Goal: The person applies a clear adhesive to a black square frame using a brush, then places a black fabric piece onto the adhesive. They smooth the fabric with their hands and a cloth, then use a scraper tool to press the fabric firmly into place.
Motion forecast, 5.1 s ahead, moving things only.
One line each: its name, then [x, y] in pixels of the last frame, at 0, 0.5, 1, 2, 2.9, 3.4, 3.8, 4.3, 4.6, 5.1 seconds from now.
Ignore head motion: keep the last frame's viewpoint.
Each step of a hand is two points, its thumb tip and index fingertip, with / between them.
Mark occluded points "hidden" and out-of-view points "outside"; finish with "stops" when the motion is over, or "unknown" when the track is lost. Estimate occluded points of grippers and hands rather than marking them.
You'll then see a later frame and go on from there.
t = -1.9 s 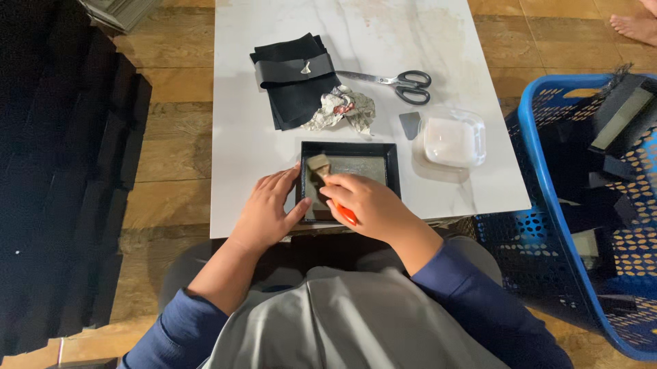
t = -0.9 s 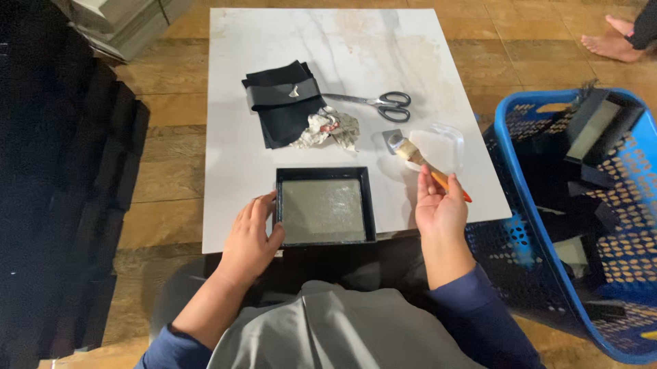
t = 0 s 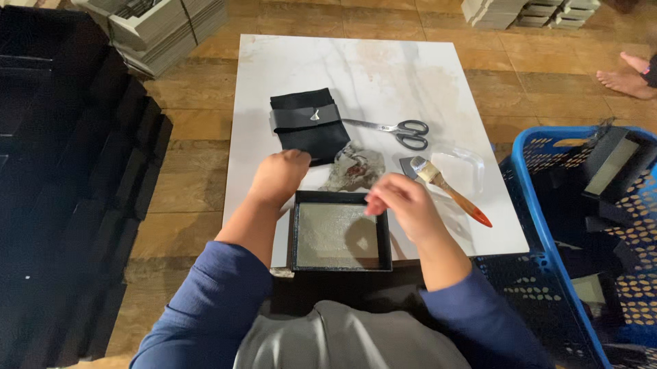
black square box tray: [341, 232] [341, 232] [314, 232] [336, 236] [338, 232] stops
black fabric sheet: [312, 133] [324, 135] [366, 224] [341, 228] [336, 229] stops
left hand: [296, 161]/[296, 173] [337, 195]/[339, 184] [298, 247]/[292, 208] [283, 233]/[287, 208] [289, 236]/[291, 210] stops
right hand: [374, 190]/[371, 195] [344, 158]/[344, 159] [402, 231]/[403, 194] [377, 237]/[373, 212] [360, 243]/[361, 215] [320, 294]/[309, 254] [313, 294]/[304, 258] [310, 231]/[314, 221] [311, 241]/[325, 233] [308, 270]/[325, 245]

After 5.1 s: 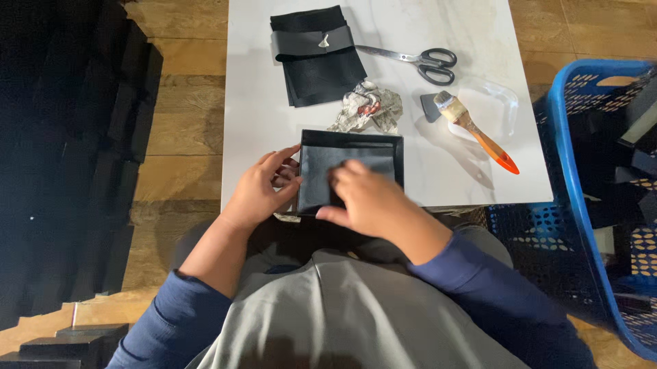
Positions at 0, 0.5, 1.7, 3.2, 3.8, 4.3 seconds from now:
black square box tray: [350, 174] [351, 174] [340, 196] [344, 169] [333, 177] [350, 168]
black fabric sheet: [349, 177] [348, 180] [340, 202] hidden [353, 176] [353, 176]
crumpled stained cloth: [369, 109] [369, 109] [369, 109] [369, 109] [350, 104] [318, 155]
left hand: [298, 182]/[299, 149] [302, 181]/[308, 155] [326, 160]/[317, 155] [313, 208]/[317, 206] [286, 197]/[285, 162] [292, 164]/[307, 133]
right hand: [317, 216]/[335, 191] [375, 168]/[373, 162] [366, 181]/[384, 165] [372, 208]/[380, 206] [370, 112]/[352, 101] [327, 190]/[329, 192]

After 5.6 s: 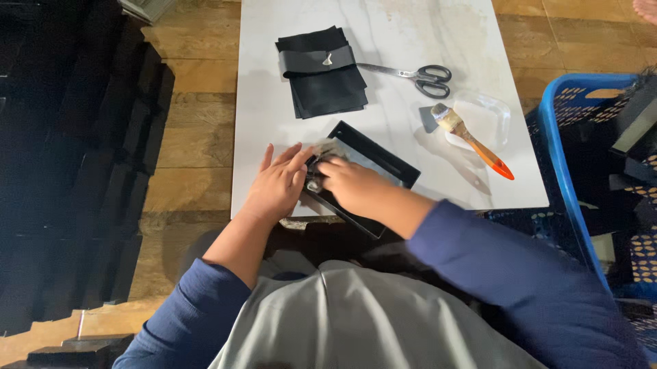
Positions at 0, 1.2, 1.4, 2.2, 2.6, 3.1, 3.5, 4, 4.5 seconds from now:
black square box tray: [358, 178] [360, 177] [350, 171] [347, 177] [343, 187] [340, 176] [338, 172] [340, 174] [344, 180]
crumpled stained cloth: [321, 167] [336, 176] [333, 174] [361, 205] [362, 204] [345, 166] [326, 190] [349, 188] [377, 185]
left hand: [302, 167]/[315, 148] [302, 174]/[317, 145] [294, 180]/[303, 151] [339, 211]/[335, 210] [331, 211]/[343, 221] [316, 164]/[338, 162] [301, 193]/[310, 190] [325, 189]/[351, 191] [358, 183]/[377, 189]
right hand: [331, 186]/[334, 191] [350, 192]/[344, 200] [366, 179]/[355, 190] [370, 142]/[362, 123] [368, 147]/[357, 126] [368, 138]/[364, 119] stops

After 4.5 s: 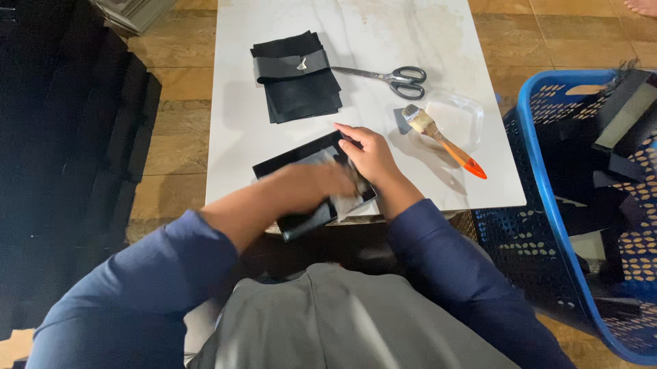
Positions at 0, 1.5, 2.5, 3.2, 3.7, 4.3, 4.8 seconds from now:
black square box tray: [314, 183] [311, 172] [313, 178] [312, 182] [323, 174] stops
crumpled stained cloth: [345, 188] [293, 152] [314, 154] [307, 163] [283, 177] [297, 164] [317, 131]
left hand: [331, 186]/[351, 192] [272, 176]/[262, 176] [303, 162]/[313, 146] [261, 170]/[269, 157] [270, 174]/[283, 153] [267, 168]/[282, 146] [271, 169]/[283, 154]
right hand: [340, 141]/[335, 124] [345, 137]/[340, 118] [378, 125]/[372, 102] [330, 194]/[320, 189] [297, 190]/[297, 197] [300, 177]/[301, 171] [317, 151]/[320, 146]

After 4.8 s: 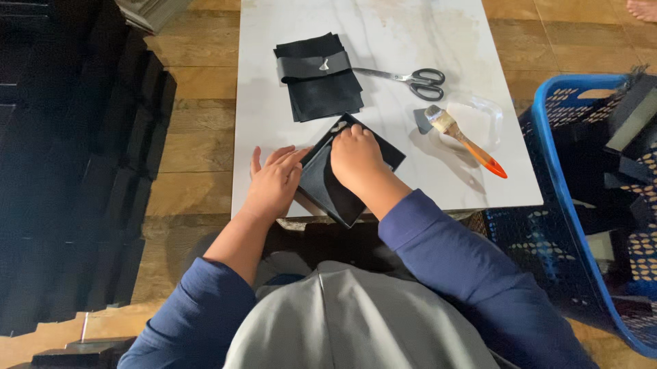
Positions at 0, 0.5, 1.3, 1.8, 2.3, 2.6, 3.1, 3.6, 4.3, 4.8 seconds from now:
black square box tray: [347, 170] [347, 169] [348, 162] [319, 182] [339, 176] [339, 176] [341, 176] [343, 175] stops
crumpled stained cloth: [341, 129] [333, 135] [311, 191] [352, 105] stops
small gray scraper: [422, 121] [422, 121] [422, 121] [420, 119] [400, 185] [417, 202] [352, 144] [353, 162] [350, 146] hidden
left hand: [300, 165]/[310, 151] [300, 166]/[310, 147] [297, 166]/[308, 144] [274, 207]/[277, 169] [303, 196]/[300, 163] [304, 162]/[298, 129] [306, 167]/[301, 134] [308, 167]/[303, 133] stops
right hand: [342, 149]/[343, 145] [341, 151]/[344, 150] [335, 198]/[334, 199] [384, 136]/[395, 113] [406, 217]/[400, 198] [424, 184]/[417, 176] [359, 149]/[362, 154] [360, 165]/[367, 172] [357, 153]/[363, 155] [331, 183]/[339, 185]

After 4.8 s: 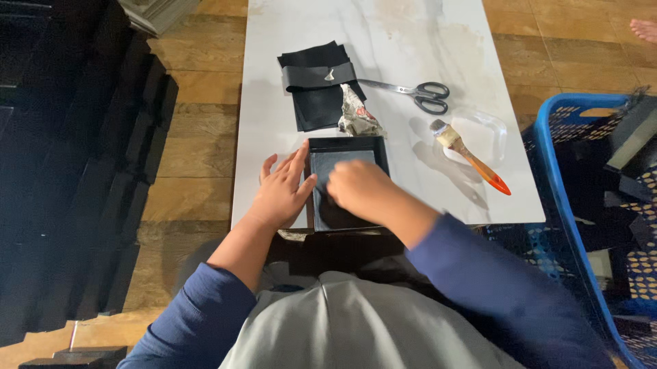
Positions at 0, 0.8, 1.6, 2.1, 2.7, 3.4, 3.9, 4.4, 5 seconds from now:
left hand: [316, 177]/[306, 142] [315, 176]/[306, 143] [315, 177]/[306, 143] [315, 177]/[305, 142] [316, 176]/[307, 143] [318, 177]/[311, 143] [321, 177]/[312, 143] [319, 178]/[318, 145] [319, 179]/[318, 149]
right hand: [335, 194]/[342, 196] [320, 158]/[335, 163] [354, 150]/[361, 163] [337, 157]/[340, 165] [376, 205]/[387, 212] [345, 165]/[351, 171] [334, 220]/[343, 222] [337, 194]/[337, 196] [346, 206]/[356, 213]

